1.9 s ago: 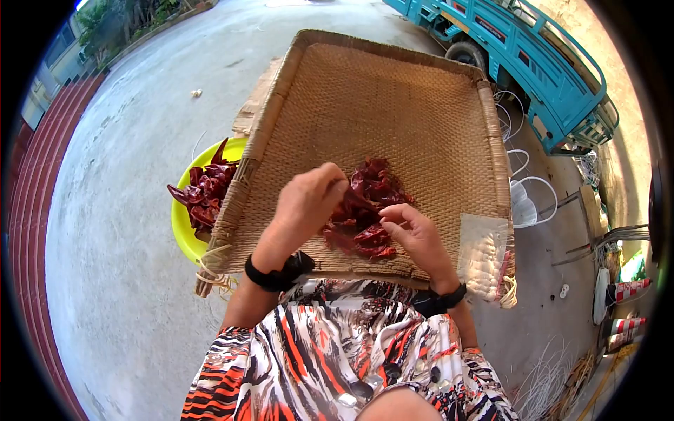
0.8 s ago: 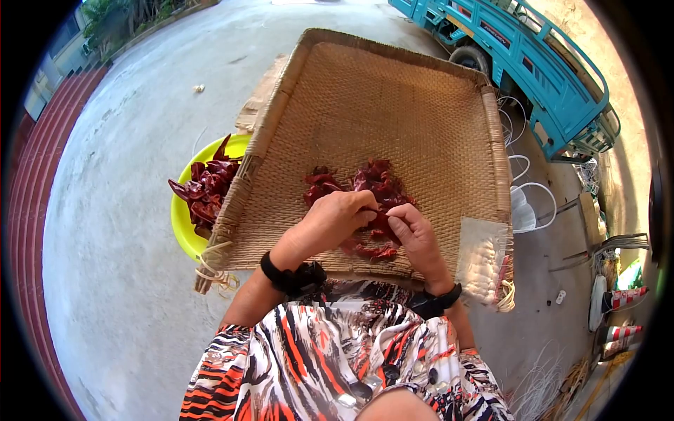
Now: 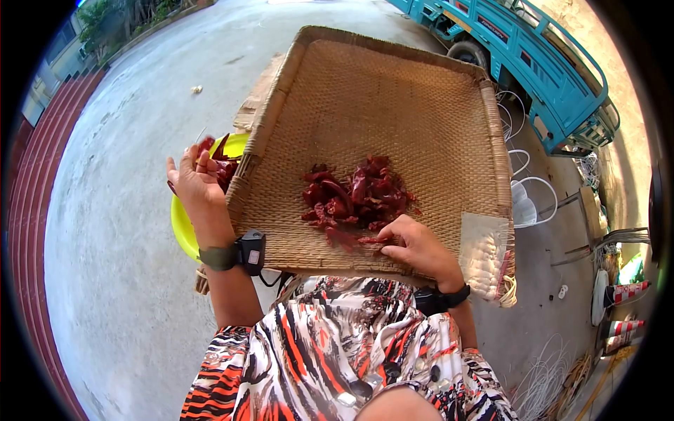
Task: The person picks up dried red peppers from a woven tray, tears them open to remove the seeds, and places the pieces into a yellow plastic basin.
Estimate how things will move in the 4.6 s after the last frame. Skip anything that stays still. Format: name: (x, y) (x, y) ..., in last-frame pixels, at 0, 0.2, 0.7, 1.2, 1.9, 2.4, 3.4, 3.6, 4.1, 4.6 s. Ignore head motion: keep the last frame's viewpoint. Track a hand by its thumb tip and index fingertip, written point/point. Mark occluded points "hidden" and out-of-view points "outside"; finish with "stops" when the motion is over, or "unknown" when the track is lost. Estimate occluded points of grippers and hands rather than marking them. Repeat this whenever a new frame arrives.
dried red pepper: (372, 240) (371, 243) (382, 233) (387, 226) (343, 170) hidden hidden hidden hidden hidden
dried red pepper: hidden hidden hidden hidden (378, 225) (378, 225) (369, 210) (284, 149) hidden hidden
left hand: (186, 149)/(181, 147) (224, 139)/(223, 129) (375, 221)/(378, 211) (386, 217)/(383, 218) (337, 176)/(339, 171) (215, 162)/(202, 147) (357, 199)/(353, 196) (277, 147)/(270, 147) (308, 186)/(318, 169) (321, 191)/(331, 182)
right hand: (387, 251)/(383, 238) (387, 250)/(386, 240) (388, 239)/(389, 233) (390, 224)/(388, 222) (397, 211)/(395, 208) (392, 220)/(392, 213) (384, 223)/(380, 216) (397, 212)/(393, 204) (394, 217)/(389, 211) (384, 225)/(379, 220)

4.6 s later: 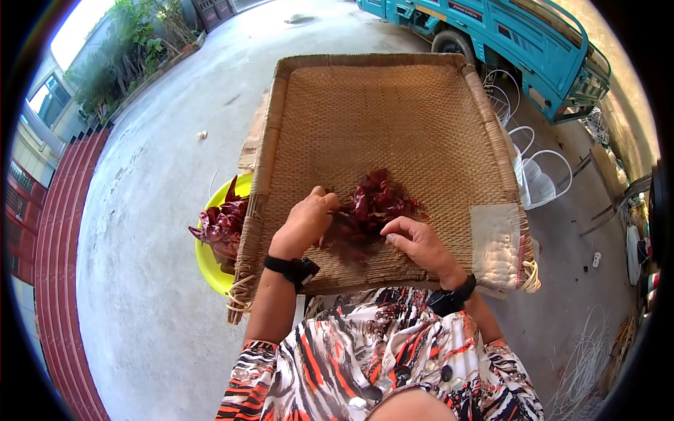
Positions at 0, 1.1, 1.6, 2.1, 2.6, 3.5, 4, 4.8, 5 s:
dried red pepper: (333, 210) (295, 174) hidden hidden hidden hidden hidden hidden hidden
dried red pepper: hidden hidden hidden hidden hidden (386, 201) (372, 214) (234, 190) hidden
left hand: (326, 216)/(333, 205) (288, 184)/(290, 175) (320, 208)/(322, 192) (374, 220)/(378, 215) (369, 226)/(375, 222) (315, 208)/(310, 194) (376, 227)/(367, 213) (235, 197)/(220, 194) (261, 206)/(249, 195)
right hand: (388, 237)/(383, 233) (416, 207)/(410, 196) (413, 209)/(409, 198) (405, 216)/(403, 203) (398, 221)/(393, 212) (392, 203)/(391, 193) (372, 217)/(375, 211) (389, 192)/(387, 179) (387, 190)/(385, 182)

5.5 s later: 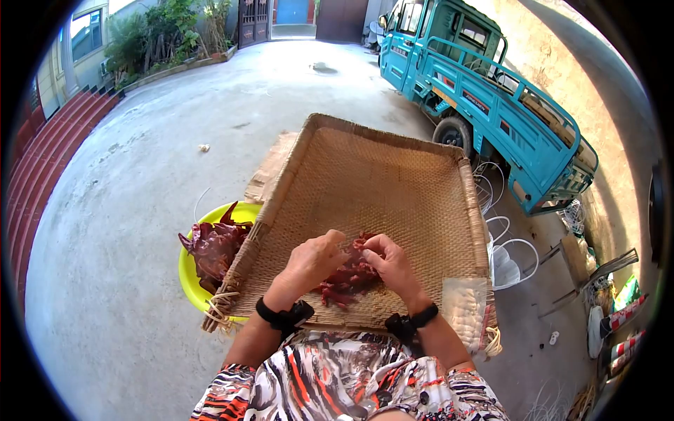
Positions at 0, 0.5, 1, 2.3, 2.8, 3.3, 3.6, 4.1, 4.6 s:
dried red pepper: (355, 250) (294, 217) hidden hidden hidden hidden hidden hidden hidden
dried red pepper: hidden hidden (347, 233) (347, 233) (347, 233) (347, 233) (348, 232) (347, 250) hidden
left hand: (343, 254)/(339, 244) (297, 218)/(290, 217) (318, 232)/(317, 218) (230, 224)/(221, 220) (350, 237)/(352, 220) (228, 203)/(224, 199) (269, 213)/(266, 196) (345, 244)/(347, 240) (273, 211)/(267, 196)
right hand: (364, 253)/(364, 248) (377, 241)/(377, 230) (370, 244)/(367, 237) (368, 236)/(367, 233) (353, 232)/(348, 231) (355, 228)/(357, 219) (356, 231)/(356, 226) (355, 246)/(354, 241) (369, 262)/(371, 249)

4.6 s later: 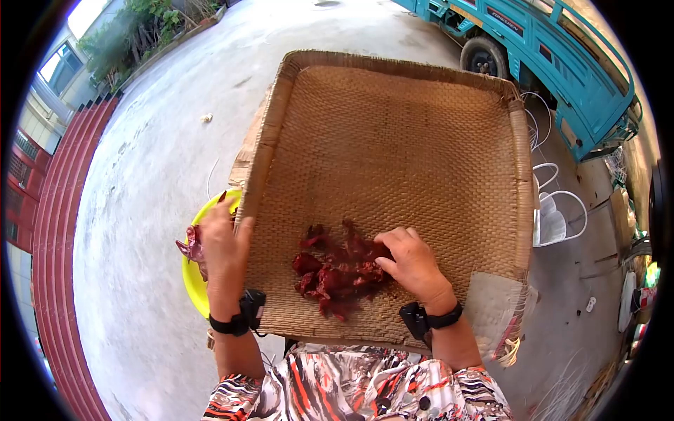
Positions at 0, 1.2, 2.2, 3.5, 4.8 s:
dried red pepper: (379, 250) (369, 248) (370, 246) (390, 238) hidden
left hand: (245, 219)/(235, 202) (359, 241)/(353, 241) (368, 256)/(359, 237) (376, 264)/(373, 242) (365, 260)/(371, 249)
right hand: (380, 259)/(382, 242) (379, 250)/(373, 238) (382, 245)/(379, 235) (397, 236)/(392, 227) (389, 269)/(387, 257)

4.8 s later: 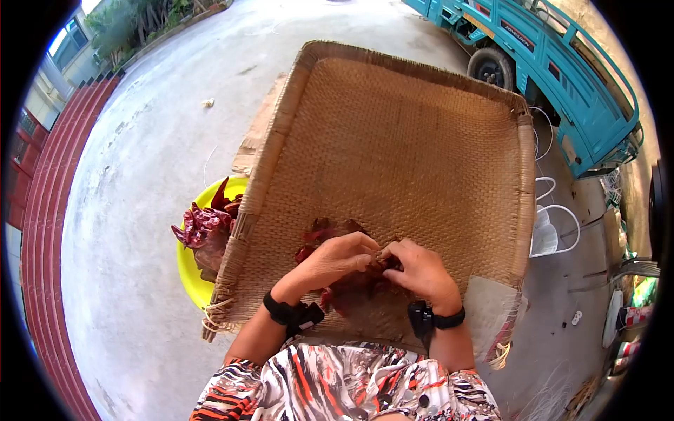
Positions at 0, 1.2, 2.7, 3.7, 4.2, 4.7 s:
dried red pepper: (379, 261) (366, 241) (366, 257) hidden hidden hidden
left hand: (372, 259)/(377, 249) (364, 244)/(366, 246) (368, 248)/(367, 254) (251, 208)/(238, 191) (351, 273)/(357, 256) (349, 262)/(340, 262)
right hand: (392, 270)/(391, 258) (376, 250)/(376, 241) (373, 258)/(375, 247) (368, 278)/(373, 255) (369, 273)/(372, 265) (374, 266)/(378, 257)

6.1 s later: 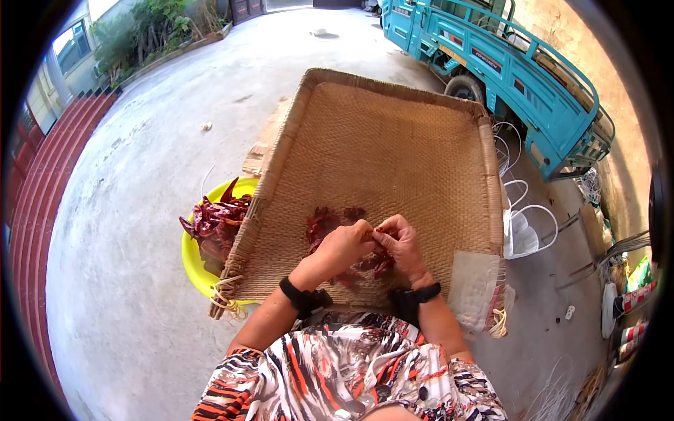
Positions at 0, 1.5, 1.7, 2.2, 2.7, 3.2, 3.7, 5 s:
dried red pepper: hidden hidden hidden (355, 241) (359, 231) (214, 179) hidden hidden
left hand: (368, 246)/(366, 233) (188, 198)/(187, 200) (254, 181)/(253, 174) (356, 243)/(352, 235) (356, 226)/(360, 231) (212, 190)/(223, 188) (345, 224)/(347, 220) (357, 228)/(358, 232)
right hand: (376, 232)/(378, 229) (355, 263)/(359, 245) (348, 269)/(349, 246) (361, 240)/(361, 235) (370, 233)/(366, 228) (364, 247)/(366, 233) (366, 249)/(365, 238) (367, 236)/(367, 230)

